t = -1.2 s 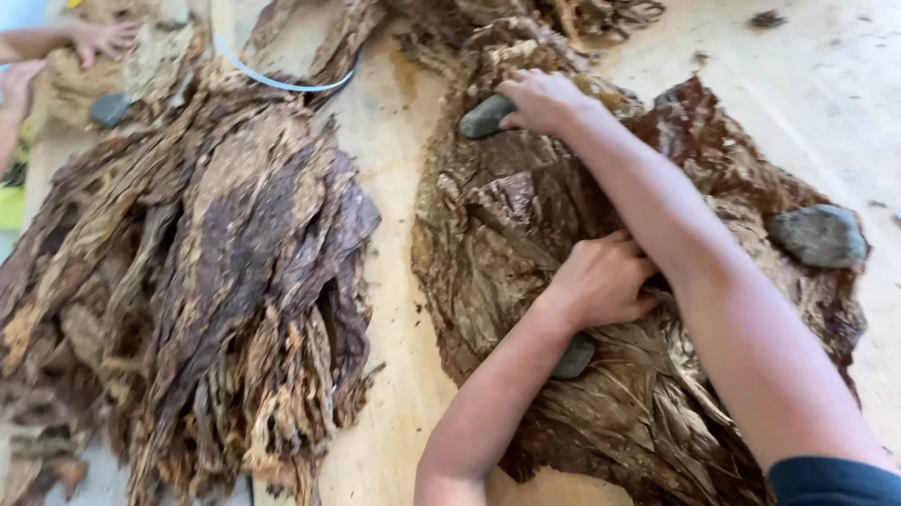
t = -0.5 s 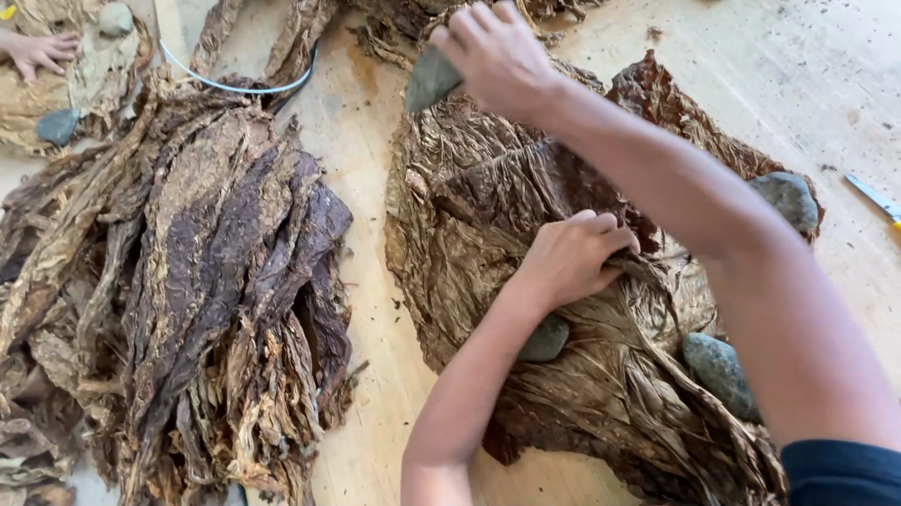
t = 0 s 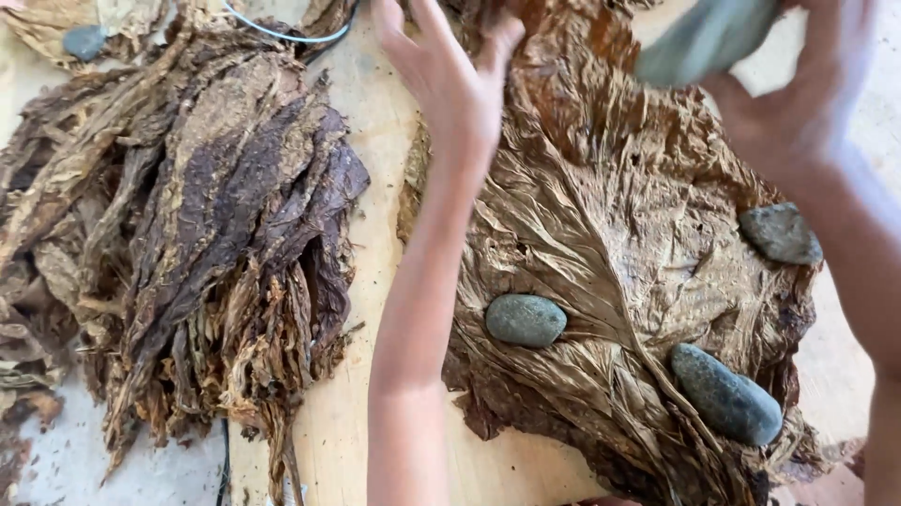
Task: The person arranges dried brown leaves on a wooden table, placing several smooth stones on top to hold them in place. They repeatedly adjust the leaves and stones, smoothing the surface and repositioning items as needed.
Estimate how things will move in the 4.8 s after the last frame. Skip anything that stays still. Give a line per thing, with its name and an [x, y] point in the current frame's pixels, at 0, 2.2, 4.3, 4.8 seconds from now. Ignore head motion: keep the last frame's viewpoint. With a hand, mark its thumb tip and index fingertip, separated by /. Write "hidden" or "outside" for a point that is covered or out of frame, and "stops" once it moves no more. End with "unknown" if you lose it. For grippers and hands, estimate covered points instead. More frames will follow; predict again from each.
smooth gray-green oval stone: [707, 38] [508, 35] stops
large dried brown leaf: [612, 253] [585, 249] [595, 268] [603, 271]
right hand: [683, 67]/outside [601, 249]/[607, 234] [627, 247]/[625, 243] [613, 263]/[617, 251]

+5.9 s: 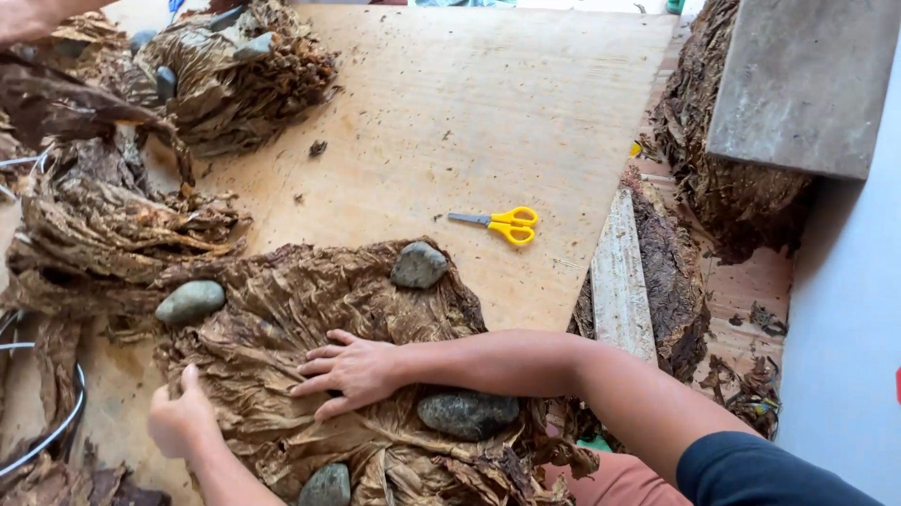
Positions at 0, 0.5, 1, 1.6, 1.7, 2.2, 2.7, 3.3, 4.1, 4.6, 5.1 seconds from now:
large dried brown leaf: [345, 387] [337, 387] [330, 389] [339, 391] [343, 396] [346, 393] [348, 394] [348, 391] [358, 387] [366, 384] [379, 379]
left hand: [187, 365]/[185, 390] [115, 417]/[155, 414] [143, 455]/[149, 468] [199, 463]/[165, 471] [174, 493]/[155, 497] outside outside [184, 402]/[202, 430] [183, 409]/[194, 424] [161, 411]/[151, 409] [293, 324]/[251, 329]
right hand: [317, 420]/[288, 394] [315, 415]/[289, 397] [313, 410]/[288, 393] [313, 402]/[292, 387] [315, 404]/[295, 389] [316, 402]/[296, 387] [319, 405]/[300, 389] [321, 404]/[304, 388] [324, 402]/[305, 388] [325, 394]/[307, 376] [321, 355]/[317, 351]

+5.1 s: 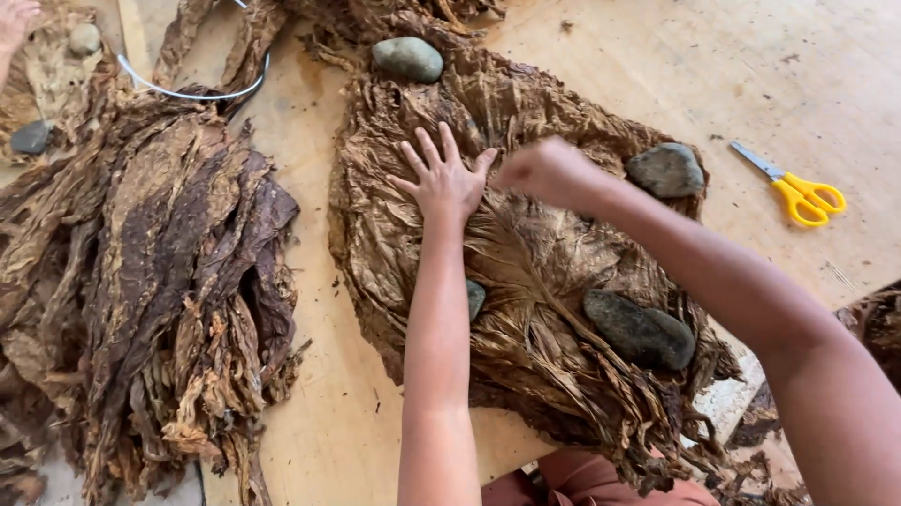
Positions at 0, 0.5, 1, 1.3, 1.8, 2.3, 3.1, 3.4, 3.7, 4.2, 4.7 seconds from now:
left hand: [490, 149]/[443, 127] [504, 154]/[447, 126] [508, 155]/[451, 125] [510, 160]/[450, 127] [516, 153]/[478, 113] [519, 165]/[479, 122] [532, 180]/[482, 129] [532, 180]/[483, 128] [532, 176]/[482, 126] [533, 177]/[483, 126] [545, 166]/[522, 120]
right hand: [502, 195]/[498, 188] [545, 57]/[551, 63] [549, 59]/[557, 64] [558, 65]/[579, 74] [490, 68]/[505, 66] [480, 60]/[509, 58] [564, 92]/[591, 104] [580, 73]/[626, 101] [606, 113]/[623, 122] [609, 95]/[642, 117] [604, 112]/[642, 117]

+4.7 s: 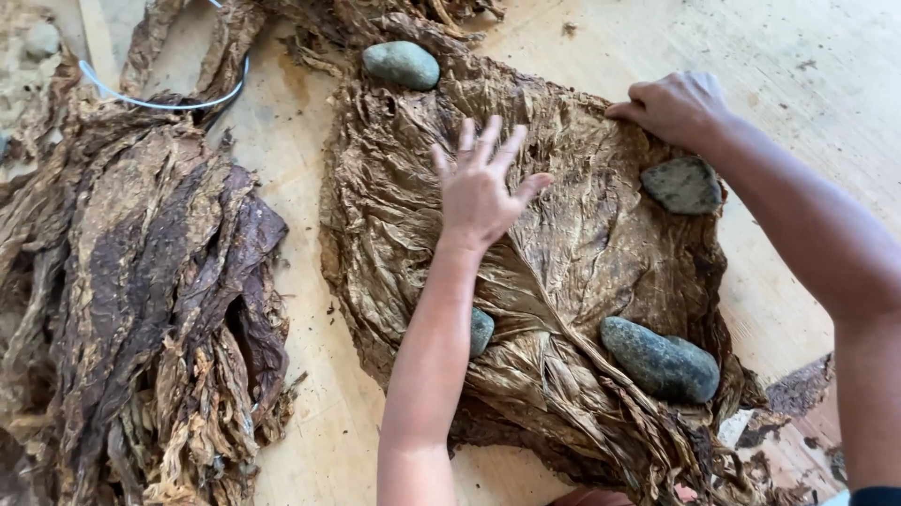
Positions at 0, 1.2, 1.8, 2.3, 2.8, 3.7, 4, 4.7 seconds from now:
left hand: [553, 177]/[527, 128] [558, 189]/[528, 137] [562, 195]/[519, 144] [560, 194]/[522, 142] [556, 197]/[517, 141] [550, 190]/[510, 143] [505, 174]/[458, 131] [445, 171]/[408, 133]
right hand: [608, 114]/[648, 119] [508, 84]/[509, 78] [462, 142]/[452, 95] [455, 120]/[451, 71] [504, 70]/[523, 25] [500, 132]/[507, 80] [491, 131]/[507, 77] [481, 106]/[471, 57]

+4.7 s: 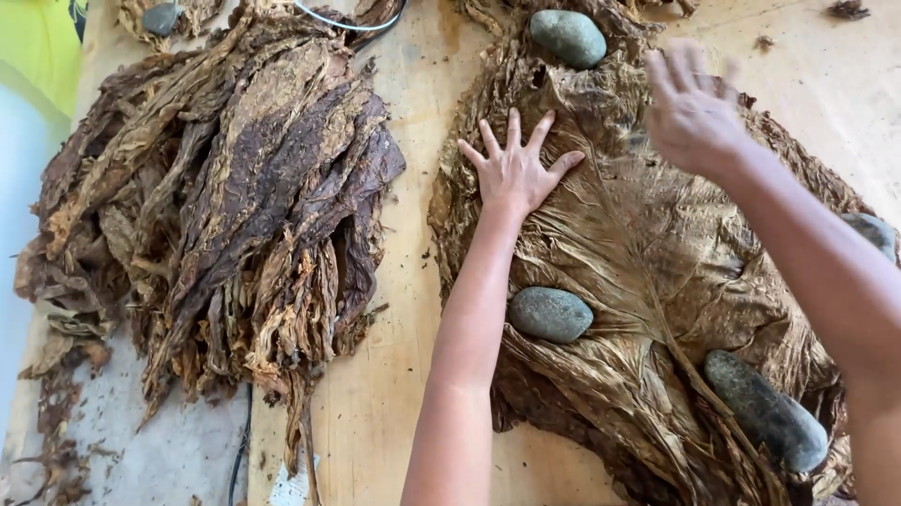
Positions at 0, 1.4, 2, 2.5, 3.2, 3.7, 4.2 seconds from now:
large dried brown leaf: [633, 256] [627, 241] [631, 248] [628, 238] [625, 238] [630, 242] [632, 244]
left hand: [579, 158]/[548, 110] [434, 113]/[431, 109] [451, 138]/[446, 150] [437, 163]/[429, 165] [451, 120]/[441, 155] [462, 104]/[464, 116] [492, 112]/[476, 118]
right hand: [645, 102]/[651, 48] [551, 142]/[567, 112] [553, 230]/[556, 185] [562, 231]/[557, 188] stops

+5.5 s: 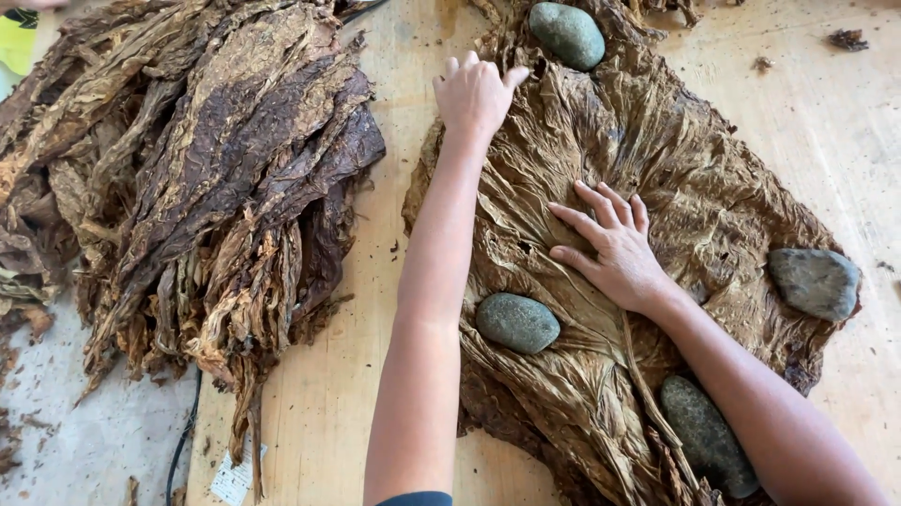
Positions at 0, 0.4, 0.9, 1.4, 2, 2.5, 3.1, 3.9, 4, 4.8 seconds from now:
left hand: [529, 66]/[492, 99] [499, 60]/[494, 68] [485, 78]/[472, 87] [575, 134]/[561, 91] [550, 132]/[524, 85] [523, 103]/[488, 67] [524, 123]/[500, 85] [535, 180]/[498, 130] [532, 175]/[491, 127] [458, 123]/[435, 102]
right hand: [554, 250]/[550, 208] [554, 251]/[550, 208] [554, 252]/[547, 209] [555, 253]/[551, 211] [560, 257]/[552, 213] [560, 259]/[553, 215] [575, 232]/[560, 200] [578, 236]/[564, 207] [578, 237]/[565, 207] [567, 254]/[561, 213]

